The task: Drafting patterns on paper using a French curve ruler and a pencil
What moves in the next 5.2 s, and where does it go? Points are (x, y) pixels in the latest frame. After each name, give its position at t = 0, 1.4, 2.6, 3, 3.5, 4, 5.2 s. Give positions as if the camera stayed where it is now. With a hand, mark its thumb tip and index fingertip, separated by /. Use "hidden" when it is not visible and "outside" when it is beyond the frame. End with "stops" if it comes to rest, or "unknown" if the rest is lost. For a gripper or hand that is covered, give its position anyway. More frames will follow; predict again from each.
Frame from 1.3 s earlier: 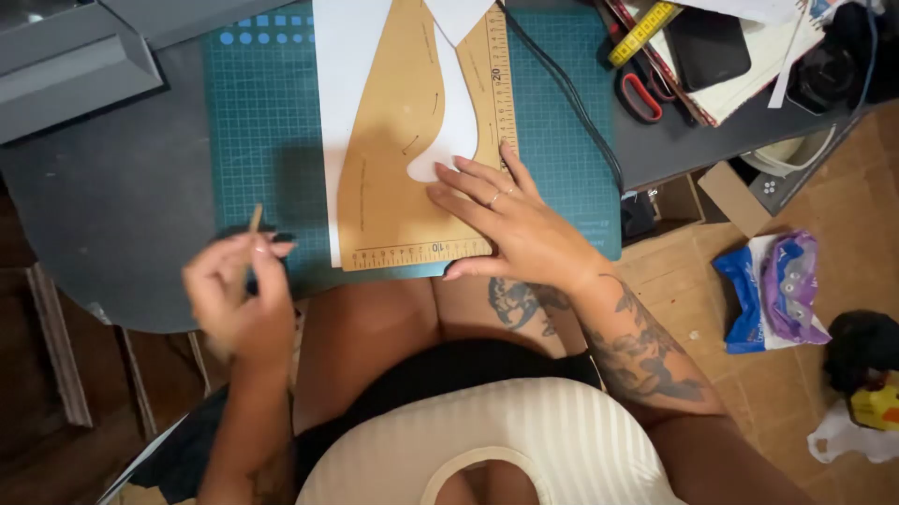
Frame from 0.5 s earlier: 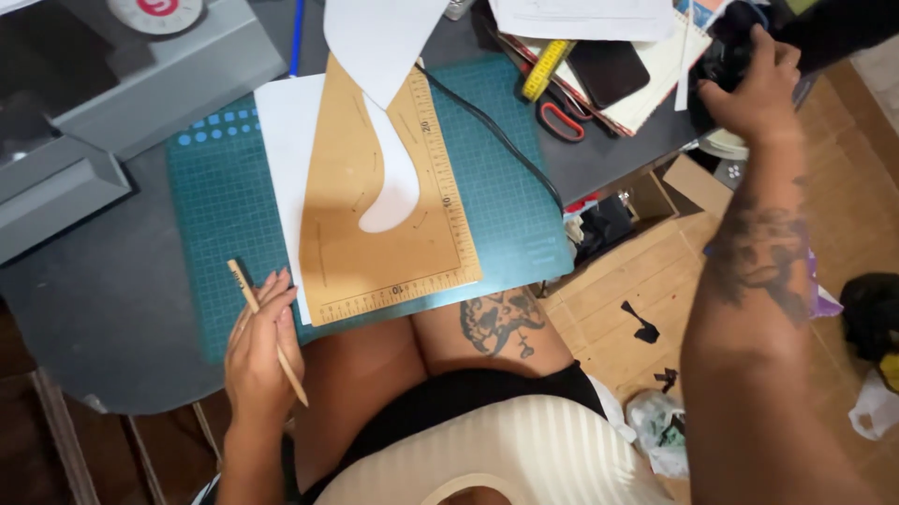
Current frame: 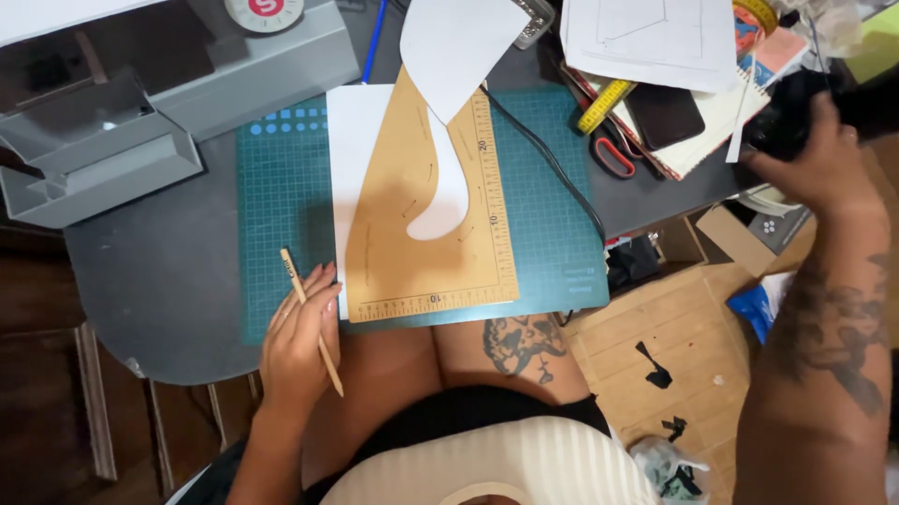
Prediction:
wooden pencil: (312, 321) (316, 327) (327, 306) (326, 302) (334, 312) (325, 308) (297, 296)
small black device: (787, 115) (824, 195) outside outside outside outside outside
left hand: (332, 305)/(338, 289) (334, 308)/(338, 294) (372, 316)/(361, 303) (372, 312)/(360, 298) (374, 320)/(369, 308) (367, 311)/(363, 299) (331, 304)/(331, 285)
right hand: (748, 160)/(826, 94) (871, 194)/(884, 172) outside outside outside outside outside

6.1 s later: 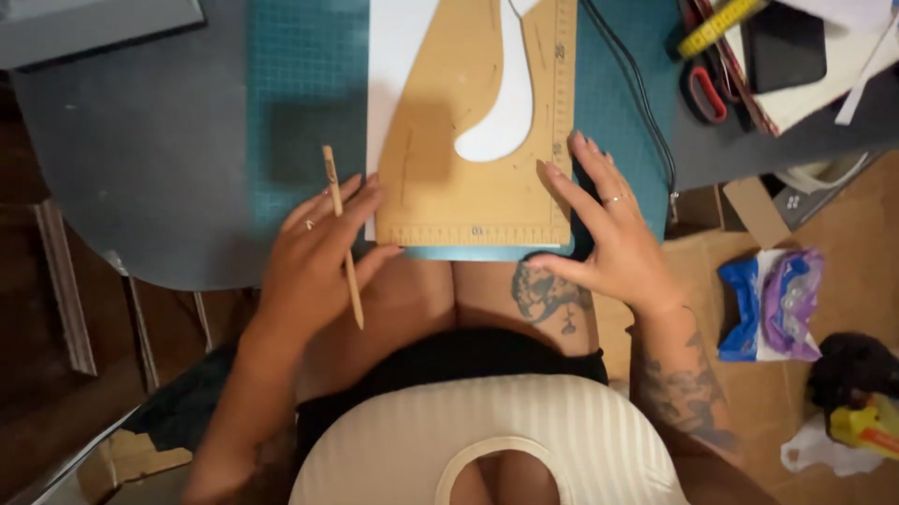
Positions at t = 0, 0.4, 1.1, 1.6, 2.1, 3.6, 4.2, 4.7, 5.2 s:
wooden pencil: (343, 236) (344, 230) (351, 230) (354, 232) (356, 240) (367, 241) (361, 248) stops
blank white paper sheet: (468, 109) (473, 123) (474, 132) (473, 132) (479, 128) (485, 126) stops
left hand: (398, 246)/(380, 192) (396, 238)/(385, 192) (391, 232)/(392, 194) (387, 223)/(392, 195) (409, 244)/(395, 198) (416, 233)/(410, 206) (410, 230)/(410, 220) stops
right hand: (530, 263)/(546, 168) (531, 252)/(558, 185) (537, 247)/(562, 203) (537, 247)/(562, 205) (551, 241)/(589, 197) (567, 232)/(588, 204) (565, 230)/(583, 205) (567, 233)/(578, 211) (563, 242)/(589, 213)

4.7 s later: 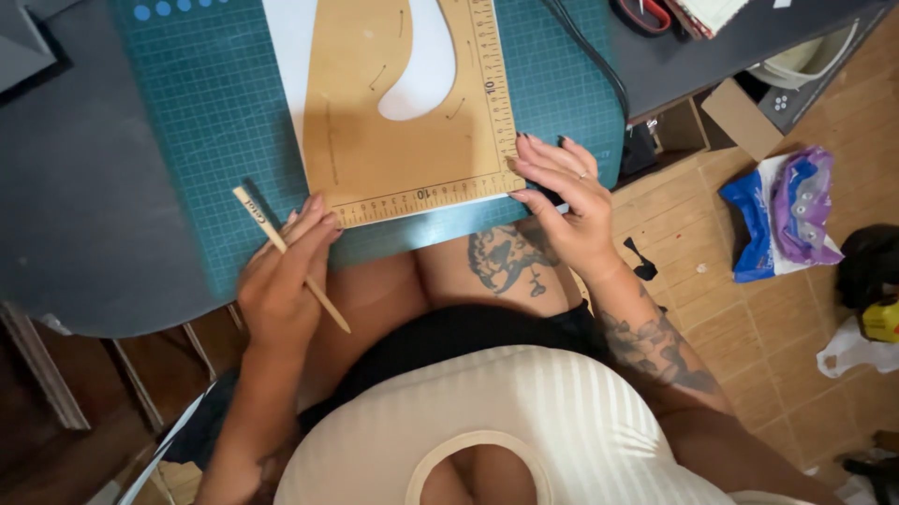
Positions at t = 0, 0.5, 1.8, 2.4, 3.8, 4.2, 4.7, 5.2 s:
wooden pencil: (292, 260) (290, 256) (314, 236) (313, 246) (306, 242) stops
left hand: (336, 225)/(338, 221) (337, 226)/(336, 220) (368, 216)/(342, 189) (367, 223)/(341, 196) (363, 222)/(341, 195) (363, 223)/(342, 196) (361, 225)/(339, 197) (349, 235)/(329, 194)
right hand: (510, 192)/(515, 167) (509, 202)/(527, 167) (507, 197)/(517, 113) (514, 184)/(516, 119) (527, 186)/(522, 131) (525, 193)/(528, 130) (527, 185)/(525, 132) (525, 183)/(524, 127)

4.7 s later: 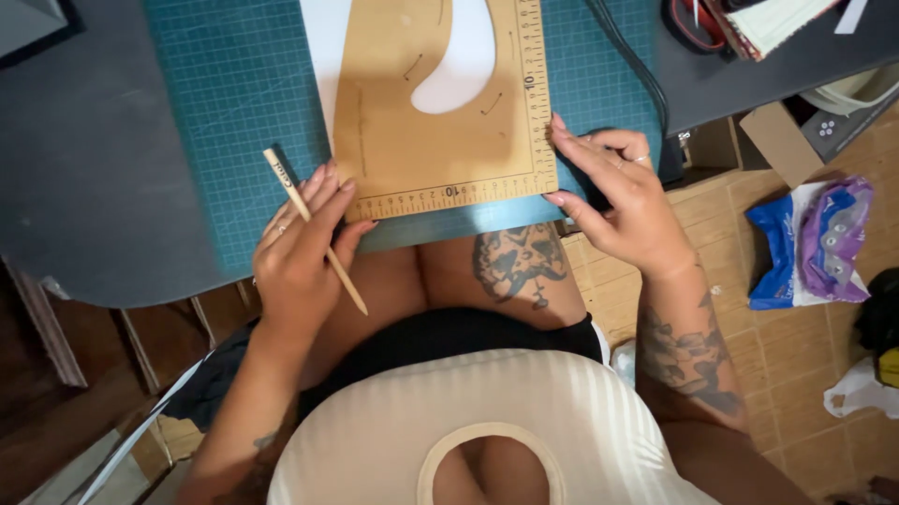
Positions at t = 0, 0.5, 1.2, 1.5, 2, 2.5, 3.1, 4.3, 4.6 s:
wooden pencil: (316, 231) (313, 237) (315, 235) (315, 236) (317, 237) (318, 237) (294, 238) outside outside
tan French curve ruler: (441, 77) (439, 78) (441, 80) (441, 81) (446, 80) (447, 80) (455, 73) (475, 56) (472, 49)
blank white paper sheet: (428, 87) (433, 89) (429, 89) (429, 90) (427, 91) (429, 90) (424, 41) stops
left hand: (373, 217)/(353, 187) (359, 227)/(343, 183) (361, 222)/(347, 183) (361, 222)/(347, 183) (365, 223)/(355, 189) (364, 223)/(353, 189) (351, 226)/(333, 186) outside outside
right hand: (549, 194)/(555, 138) (548, 191)/(554, 133) (551, 193)/(556, 137) (549, 192)/(555, 137) (550, 193)/(548, 150) (552, 194)/(547, 151) (537, 214)/(550, 155) (443, 210)/(455, 128) (439, 210)/(453, 125)

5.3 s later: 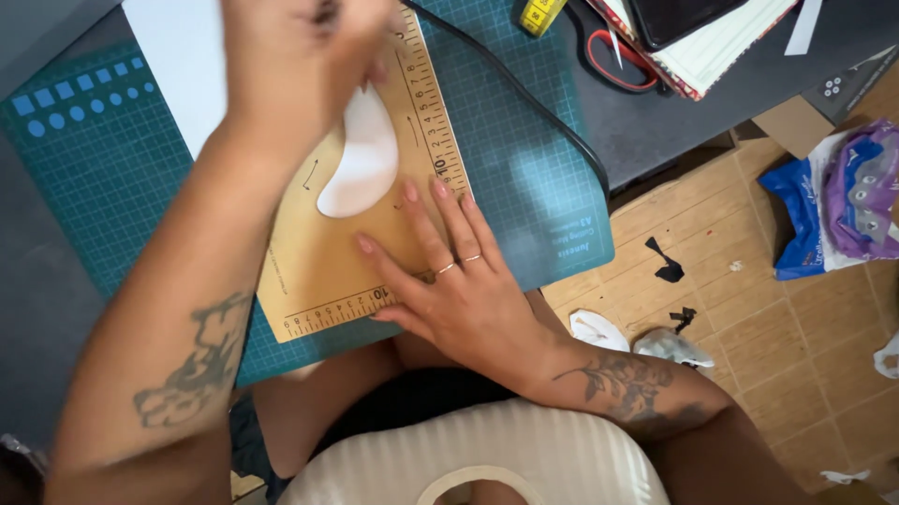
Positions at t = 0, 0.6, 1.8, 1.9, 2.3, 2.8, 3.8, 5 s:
wooden pencil: hidden hidden outside outside outside (118, 220) (204, 464) (95, 281)
tan French curve ruler: (344, 168) (348, 164) (351, 163) (352, 164) (350, 163) (322, 158) outside (259, 282)
blank white paper sheet: (316, 140) (316, 140) (316, 140) (316, 140) (316, 140) (316, 140) (286, 222) (277, 188)
left hand: outside/(374, 60) outside/(459, 33) (525, 27)/(466, 83) (537, 25)/(465, 94) (538, 35)/(463, 90) (125, 112)/(198, 103) (307, 422)/(158, 385) (160, 256)/(160, 229)
right hand: (369, 315)/(355, 241) (372, 310)/(360, 235) (378, 314)/(361, 236) (378, 313)/(362, 233) (375, 314)/(363, 236) (375, 331)/(338, 255) outside (602, 246)/(637, 225)

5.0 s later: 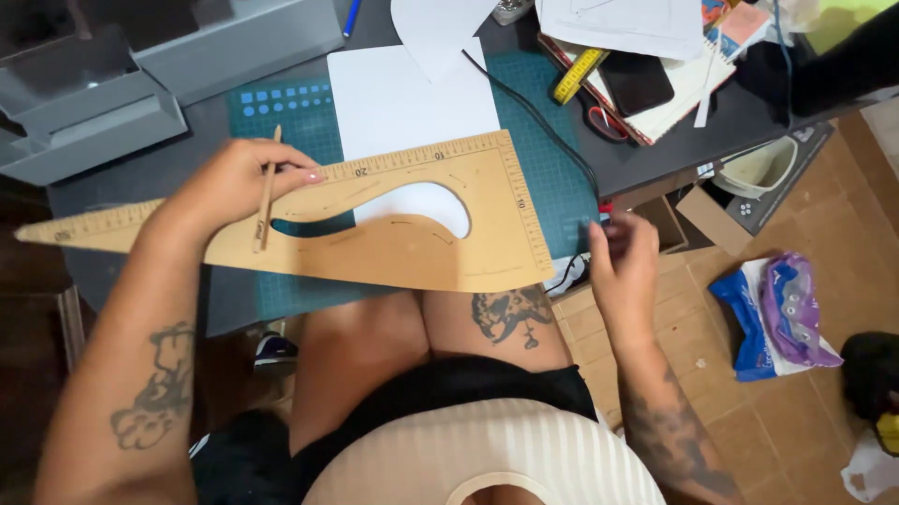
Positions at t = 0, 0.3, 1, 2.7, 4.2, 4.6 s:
wooden pencil: (267, 189) (270, 217) (273, 245) (228, 133) (208, 116) (195, 109)
tan French curve ruler: (365, 217) (371, 233) (371, 253) (335, 177) (324, 171) (322, 176)
blank white paper sheet: (419, 147) (419, 147) (419, 147) (409, 171) (389, 199) (389, 199)
left hand: (314, 182)/(316, 168) (309, 202)/(324, 187) (316, 231)/(332, 206) (259, 120)/(251, 122) (267, 114)/(276, 117) (246, 111)/(270, 112)
right hand: (594, 228)/(616, 217) (583, 241)/(597, 218) (591, 268)/(606, 213) (460, 279)/(419, 272) unknown

